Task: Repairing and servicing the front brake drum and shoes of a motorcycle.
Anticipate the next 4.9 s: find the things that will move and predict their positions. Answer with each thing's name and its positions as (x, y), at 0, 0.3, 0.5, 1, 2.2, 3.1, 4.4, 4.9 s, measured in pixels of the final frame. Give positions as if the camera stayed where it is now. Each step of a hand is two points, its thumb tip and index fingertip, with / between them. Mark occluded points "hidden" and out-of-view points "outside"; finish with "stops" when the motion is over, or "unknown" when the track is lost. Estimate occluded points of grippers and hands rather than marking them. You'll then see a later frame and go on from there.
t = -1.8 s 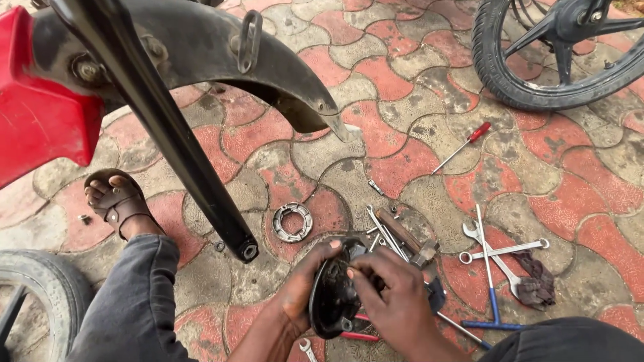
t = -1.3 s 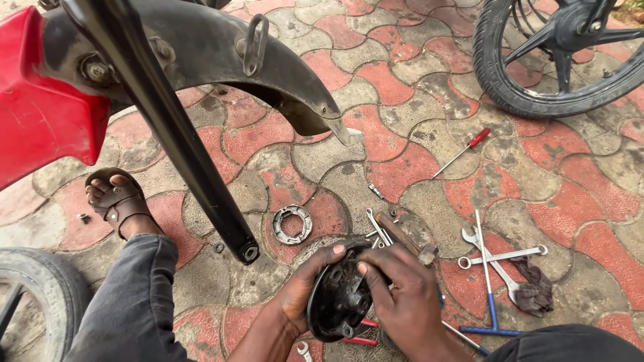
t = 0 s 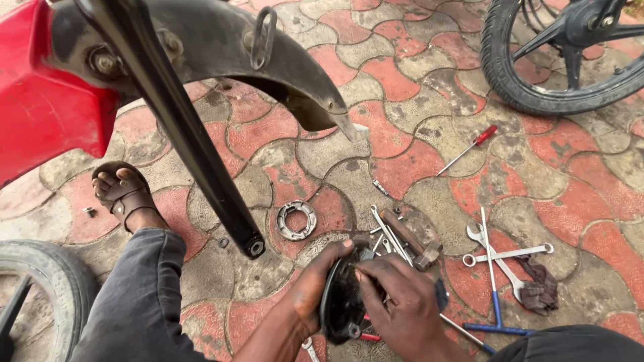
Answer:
black round brake backing plate: (345, 295) (337, 296) (336, 298) (335, 298) (331, 267) (345, 275) (343, 289) (346, 285)
left hand: (345, 242)/(367, 252) (343, 243)/(349, 256) (342, 243)/(350, 254) (343, 246)/(351, 261) (302, 245)/(333, 237) (328, 254)/(343, 236) (339, 247)/(356, 242) (330, 246)/(349, 241)
right hand: (359, 278)/(359, 266) (353, 288)/(357, 273) (355, 286)/(355, 272) (351, 284)/(352, 271) (342, 290)/(346, 291) (348, 286)/(352, 284) (361, 269)/(358, 261) (364, 267)/(368, 273)

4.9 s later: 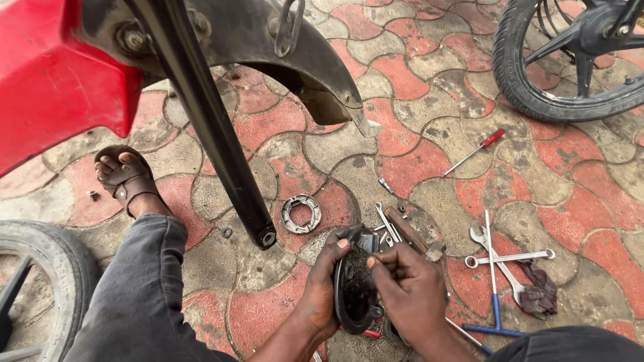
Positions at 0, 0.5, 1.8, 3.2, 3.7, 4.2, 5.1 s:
black round brake backing plate: (356, 283) (354, 278) (356, 284) (353, 300) (351, 299) (352, 290) (355, 296)
left hand: (342, 242)/(360, 238) (338, 245)/(351, 240) (337, 243)/(366, 250) (346, 243)/(369, 264) (348, 242)/(368, 261) (344, 243)/(367, 243) (347, 259)/(379, 247)
right hand: (374, 265)/(378, 271) (364, 269)/(366, 273) (366, 273)/(364, 265) (376, 272)/(368, 254) (374, 278)/(368, 263) (389, 276)/(387, 269) (390, 271)/(385, 259)

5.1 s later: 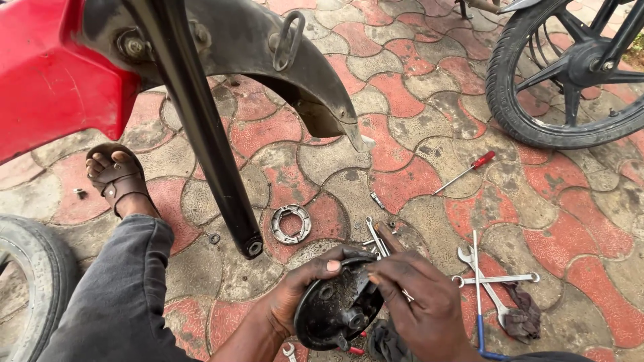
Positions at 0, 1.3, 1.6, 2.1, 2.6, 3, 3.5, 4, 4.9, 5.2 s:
black round brake backing plate: (338, 304) (340, 314) (338, 312) (339, 312) (339, 312) (340, 310) (339, 308) (344, 302) (347, 297) (313, 297)
small thin metal scraper: (366, 269) (367, 271) (362, 267) (359, 269) (362, 269) (364, 264) (370, 262) (376, 260) (378, 253) (395, 245)
left hand: (333, 266)/(366, 256) (336, 269)/(368, 268) (342, 255)/(365, 270) (347, 259)/(364, 270) (347, 259)/(364, 268) (345, 259)/(364, 268) (345, 259)/(364, 268) (339, 247)/(367, 262) (336, 247)/(366, 252) (359, 304)/(341, 266)
right hand: (374, 280)/(370, 267) (376, 278)/(371, 264) (373, 274)/(372, 262) (371, 278)/(369, 266) (372, 277)/(371, 264) (375, 273)/(374, 259) (365, 280)/(364, 269) (385, 266)/(384, 256) (388, 258)/(389, 248) (405, 252)/(404, 239)

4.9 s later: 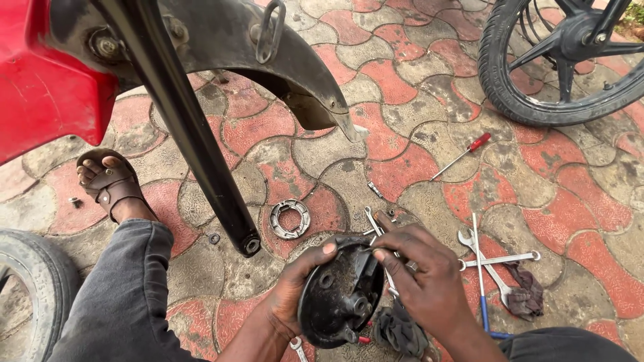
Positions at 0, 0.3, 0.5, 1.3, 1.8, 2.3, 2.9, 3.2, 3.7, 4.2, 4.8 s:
black round brake backing plate: (341, 294) (309, 295) (301, 284) (324, 286) (321, 287) (320, 288) (323, 289) (316, 290) (323, 289) stops
small thin metal scraper: (368, 248) (386, 238) (384, 235) hidden hidden hidden hidden hidden hidden hidden hidden
left hand: (327, 245)/(359, 248) (356, 300)/(336, 263) (343, 276)/(328, 258) (320, 239)/(345, 235) (331, 251)/(342, 233) (331, 255)/(347, 241) (332, 247)/(345, 242) (334, 256)/(341, 242) (334, 254)/(344, 237) (333, 252)/(341, 228) (333, 256)/(342, 229)
right hand: (379, 253)/(380, 243) (396, 245)/(394, 232) (395, 244)/(394, 228) (352, 281)/(355, 270) (350, 281)/(353, 272) (354, 283)/(356, 284) (352, 282)/(351, 269) (351, 286)/(351, 276) (351, 284)/(354, 283) stops

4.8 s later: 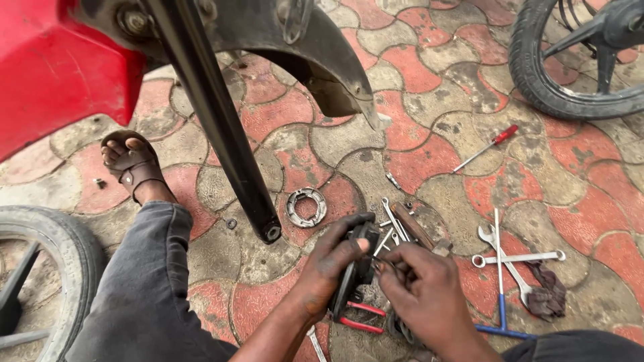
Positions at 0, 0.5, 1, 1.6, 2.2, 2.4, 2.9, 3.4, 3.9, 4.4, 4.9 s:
black round brake backing plate: (353, 274) (353, 277) (355, 274) (351, 276) (342, 267) (346, 266) (343, 265) stops
small thin metal scraper: hidden hidden (416, 236) (391, 255) (385, 255) (383, 254) (382, 254) (379, 258) (382, 258) (381, 253) (373, 261)
left hand: (364, 243)/(371, 217) (357, 236)/(372, 222) (319, 227)/(363, 230) (311, 232)/(364, 220) (299, 228)/(350, 225) (300, 230)/(350, 220) (300, 230)/(354, 215) (307, 232)/(370, 212) (304, 236)/(369, 219) (307, 236)/(371, 211) (299, 224)/(348, 211)
right hand: (382, 272)/(385, 270) (381, 262)/(384, 252) (425, 243)/(426, 235) (403, 256)/(398, 245) (405, 252)/(400, 244) (406, 248)/(400, 242) (400, 252)/(395, 245) (395, 255)/(393, 247) (395, 257)/(393, 246) (396, 254)/(393, 247) (388, 269)/(384, 251)

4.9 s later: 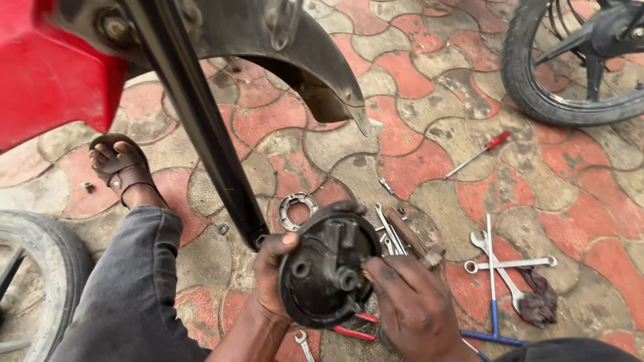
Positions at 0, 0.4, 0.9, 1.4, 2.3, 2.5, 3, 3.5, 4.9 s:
small thin metal scraper: (362, 267) (357, 260) (360, 255) (363, 258) (368, 267) (384, 265) (366, 280) (363, 267) (362, 277)
left hand: (288, 230)/(338, 217) (293, 233)/(344, 206) (299, 235)/(347, 208) (300, 239)/(344, 202) (300, 252)/(351, 208) (293, 247)/(342, 204) (289, 255)/(348, 211) (299, 252)/(353, 214) (286, 265)/(354, 222)
right hand: (377, 276)/(373, 257) (370, 270)/(367, 253) (369, 270)/(367, 253) (370, 273)/(372, 260) (377, 282)/(378, 274) (385, 280)/(387, 271) (377, 305)/(376, 286) (374, 292)/(367, 270) (375, 286)/(372, 271)

